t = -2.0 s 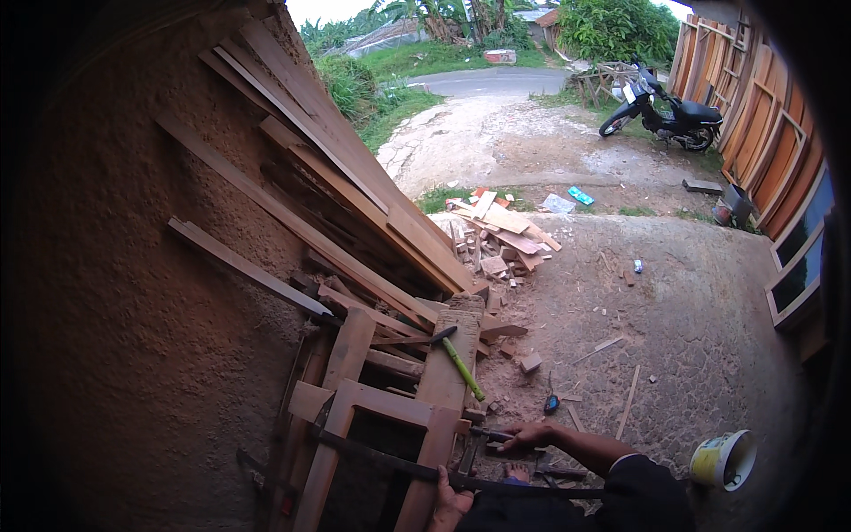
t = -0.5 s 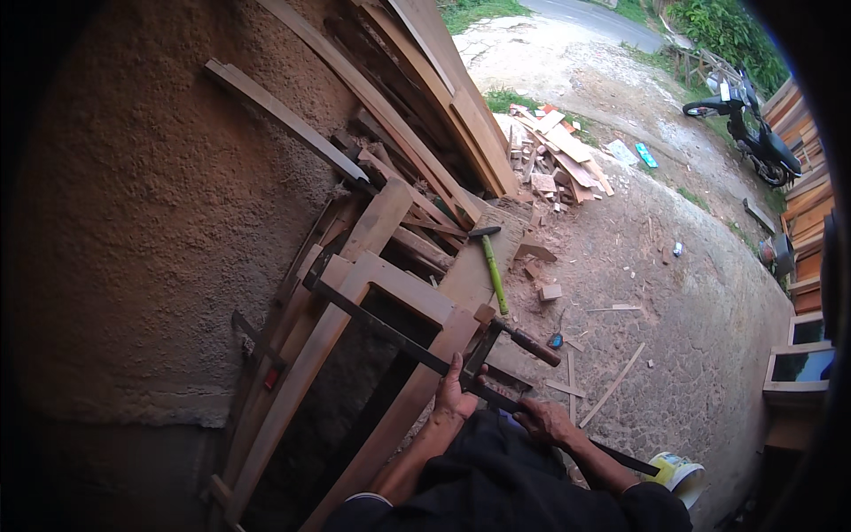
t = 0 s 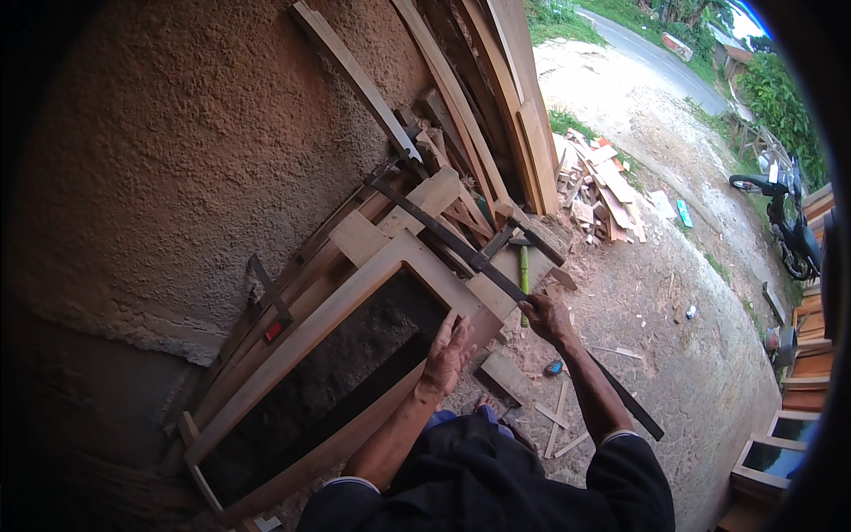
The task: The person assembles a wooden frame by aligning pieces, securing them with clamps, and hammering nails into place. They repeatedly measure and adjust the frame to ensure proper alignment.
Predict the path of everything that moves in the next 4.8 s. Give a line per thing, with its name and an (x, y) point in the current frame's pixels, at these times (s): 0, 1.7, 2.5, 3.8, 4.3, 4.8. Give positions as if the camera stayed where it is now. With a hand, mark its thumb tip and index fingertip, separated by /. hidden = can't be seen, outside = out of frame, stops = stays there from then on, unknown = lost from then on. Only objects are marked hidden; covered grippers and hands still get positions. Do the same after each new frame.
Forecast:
wooden window frame with glass pane: (339, 379) (274, 437) (255, 452) (209, 462) (281, 382) (327, 389)
left hand: (461, 329)/(454, 313) (301, 487)/(315, 470) (290, 501)/(308, 476) outside/(156, 518) (159, 425)/(174, 406) (251, 365)/(249, 365)
right hand: (521, 305)/(527, 306) (324, 331)/(321, 319) (278, 363)/(283, 352) (394, 485)/(384, 424) (392, 451)/(390, 410) (400, 407)/(403, 402)

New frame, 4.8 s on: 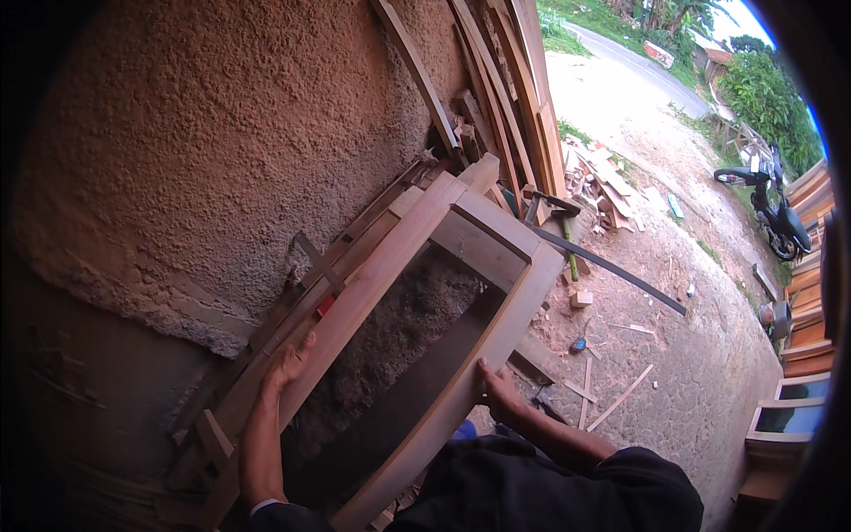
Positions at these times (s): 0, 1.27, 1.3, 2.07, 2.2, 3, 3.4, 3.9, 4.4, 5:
wooden window frame with glass pane: (392, 359) (402, 341) (403, 341) (400, 332) (402, 339) (405, 329) (405, 328) (422, 319) stops
try square with red handle: (328, 275) (328, 275) (328, 275) (328, 275) (328, 275) (328, 275) (328, 275) (316, 280) (307, 269) (527, 260)
left hand: (311, 336)/(298, 343) (343, 319)/(332, 338) (343, 319)/(333, 338) (505, 337)/(490, 305) (512, 335)/(499, 302) (509, 338)/(498, 305) (511, 329)/(497, 301) (329, 292)/(304, 296) (325, 276)/(314, 281) (529, 273)/(511, 271)
right hand: (483, 358)/(478, 359) (476, 351)/(478, 359) (476, 351)/(477, 360) (594, 274)/(597, 266) (597, 272)/(598, 260) (572, 258)/(574, 261) (572, 259)/(577, 261) (595, 271)/(593, 263) (558, 273)/(557, 263) (546, 287)/(542, 279)

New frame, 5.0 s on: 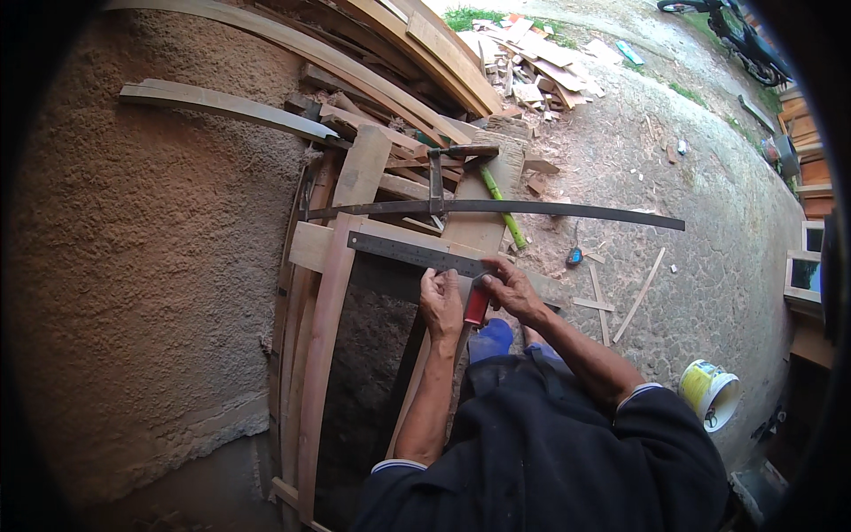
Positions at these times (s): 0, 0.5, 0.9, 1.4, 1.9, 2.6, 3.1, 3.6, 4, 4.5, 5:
try square with red handle: (445, 262) (454, 256) (453, 254) (451, 252) (452, 253) (455, 254) (466, 248) (462, 200) (461, 211) (458, 205) (461, 198)
hammer with green handle: (496, 197) (496, 197) (496, 197) (496, 197) (496, 197) (496, 197) (495, 197) (494, 191) (514, 215) (544, 253) (573, 247)
right hand: (484, 278)/(479, 264) (488, 271)/(483, 255) (492, 274)/(486, 258) (490, 269)/(484, 254) (488, 272)/(480, 263) (523, 224)/(528, 213) (505, 234)/(516, 223) (505, 223)/(513, 236) (527, 245)/(536, 249) (567, 281)/(578, 284) (584, 290)/(581, 295)

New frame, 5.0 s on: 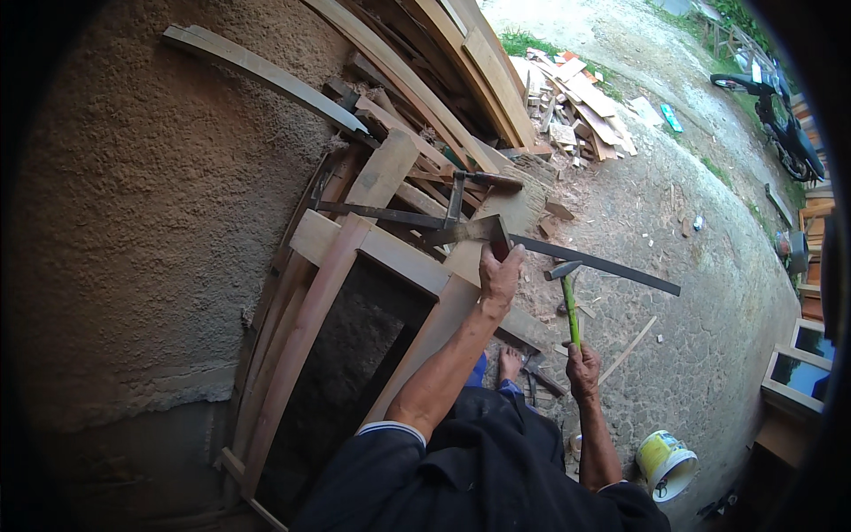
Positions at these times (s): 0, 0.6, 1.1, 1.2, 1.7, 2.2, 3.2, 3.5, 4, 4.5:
try square with red handle: (475, 230) (454, 291) (450, 284) (453, 281) (451, 279) (455, 281) (454, 280) (453, 280) (457, 287) (458, 287)
hammer with green handle: (570, 303) (517, 282) (508, 266) (506, 267) (489, 267) (466, 227) (432, 184) (428, 193) (451, 214) (459, 229)
left hand: (520, 248)/(509, 246) (489, 343)/(471, 318) (483, 340)/(474, 300) (479, 341)/(473, 298) (483, 341)/(472, 296) (482, 341)/(475, 299) stops
right hand: (569, 346)/(565, 350) (491, 307)/(491, 300) (488, 293)/(486, 288) (489, 294)/(486, 291) (487, 299)/(480, 291) (480, 257)/(479, 245) (441, 205)/(441, 186) (442, 216)/(441, 195) (468, 238)/(462, 217) (477, 254)/(475, 231)

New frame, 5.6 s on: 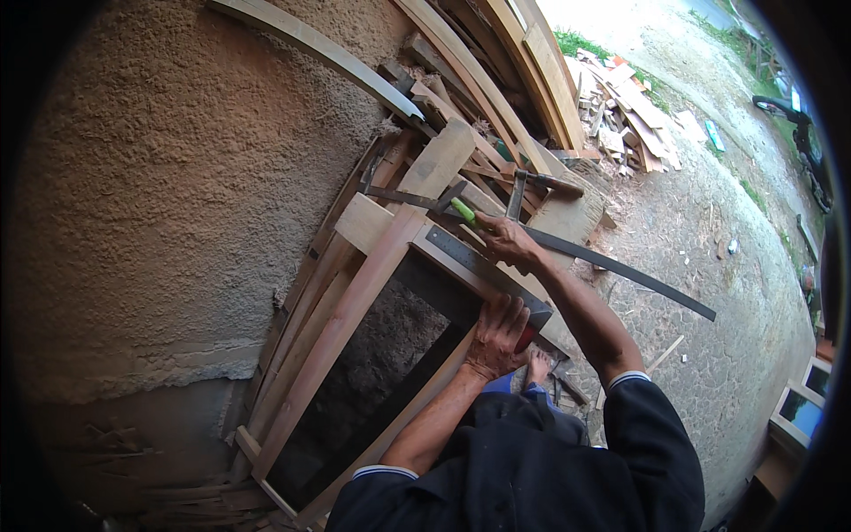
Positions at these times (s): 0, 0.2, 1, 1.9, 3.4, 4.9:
try square with red handle: (505, 285) (503, 285) (507, 286) (505, 286) (501, 286) (461, 309)
hammer with green handle: (463, 210) (469, 178) (485, 194) (451, 209) (525, 262) (601, 181)
left hand: (530, 349)/(525, 309) (529, 350)/(524, 309) (529, 350)/(525, 309) (525, 348)/(524, 307) (524, 347)/(518, 310) (469, 371)/(476, 345)
right hand: (481, 233)/(476, 217) (474, 203)/(473, 182) (498, 220)/(493, 201) (462, 228)/(458, 212) (528, 293)/(531, 285) (610, 207)/(603, 189)

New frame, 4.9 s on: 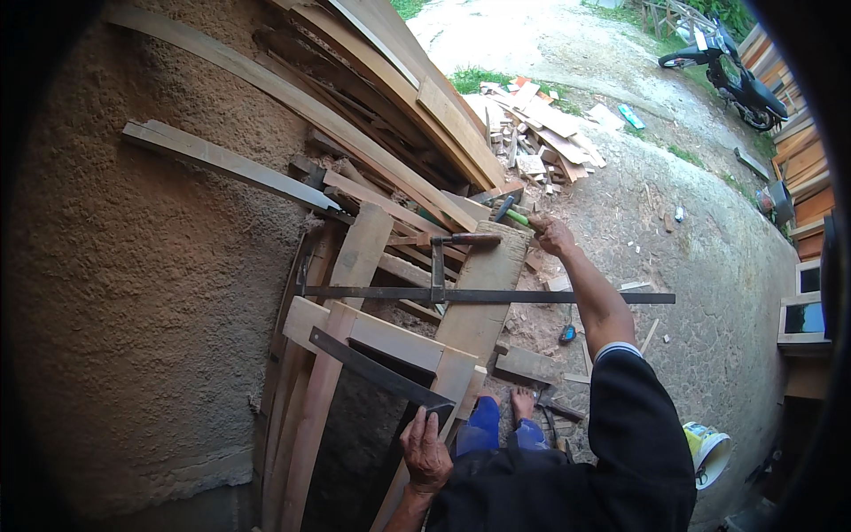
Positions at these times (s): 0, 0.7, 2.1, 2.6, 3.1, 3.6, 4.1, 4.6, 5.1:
long metal bar clamp: (441, 294) (441, 294) (445, 299) (430, 299) (437, 324) (464, 410) (478, 432) (484, 440) (491, 443)
try square with red handle: (406, 388) (295, 378) (276, 391) stops
left hand: (436, 438)/(432, 414) (336, 410)/(321, 388) (295, 412)/(278, 399) (363, 417)/(348, 404) (464, 371)/(471, 361) (449, 389)/(466, 381) (462, 410)/(479, 403) (468, 417)/(485, 408) (476, 418)/(490, 411)
right hand: (537, 236)/(527, 221) (558, 232)/(553, 205) (534, 305)/(543, 289) (522, 303)/(544, 298) (535, 350)/(554, 345) (555, 435)/(573, 428) (549, 454)/(568, 446) (552, 461)/(569, 452) (552, 461)/(568, 452)

